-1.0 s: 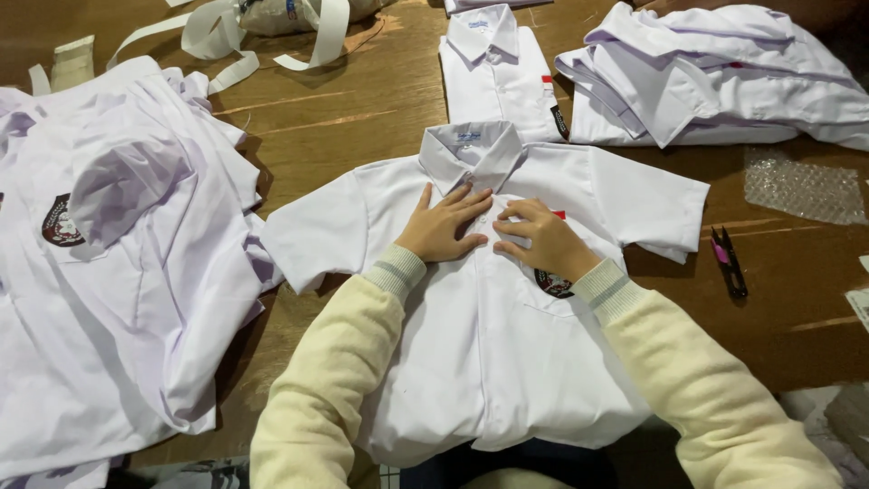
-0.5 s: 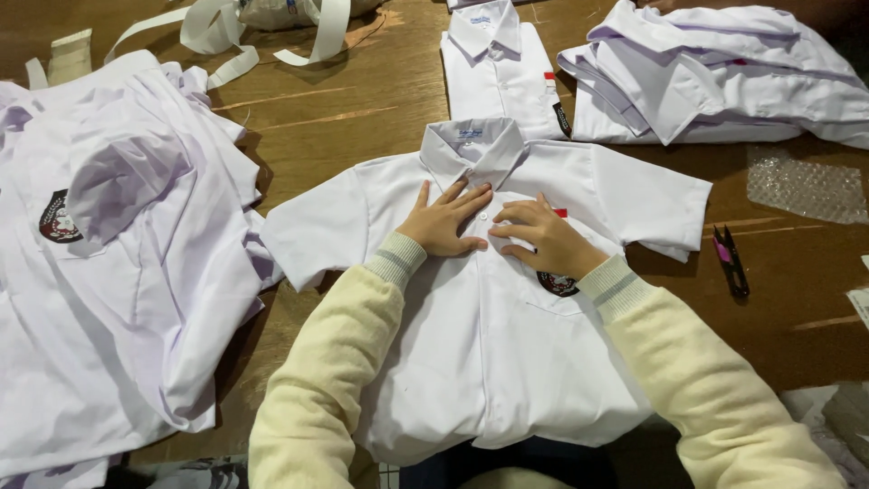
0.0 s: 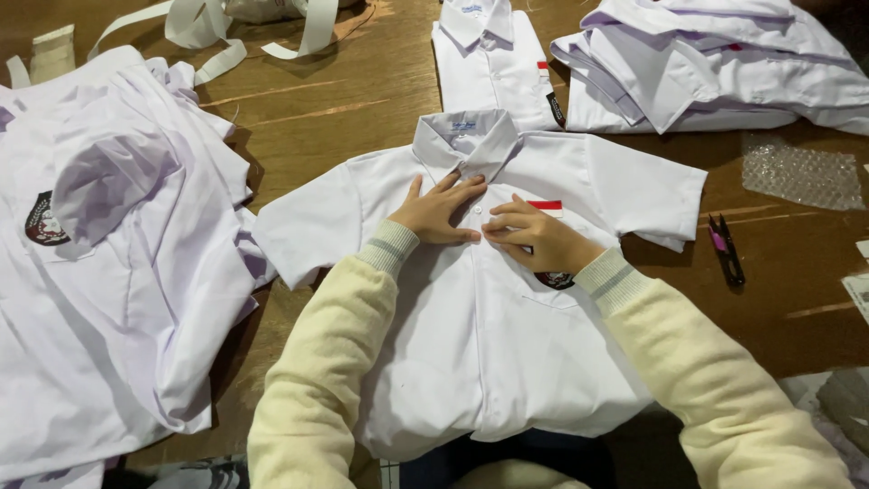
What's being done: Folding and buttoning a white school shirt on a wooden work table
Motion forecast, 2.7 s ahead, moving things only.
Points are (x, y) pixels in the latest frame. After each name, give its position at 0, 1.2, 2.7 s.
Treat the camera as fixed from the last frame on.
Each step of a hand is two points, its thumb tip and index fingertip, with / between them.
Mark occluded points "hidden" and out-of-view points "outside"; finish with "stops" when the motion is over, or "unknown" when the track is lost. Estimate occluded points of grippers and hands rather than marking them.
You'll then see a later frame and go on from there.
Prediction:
left hand: (485, 236)/(487, 188) (488, 212)/(487, 179) (480, 233)/(478, 194)
right hand: (498, 248)/(487, 242) (494, 242)/(486, 226) (490, 257)/(482, 219)

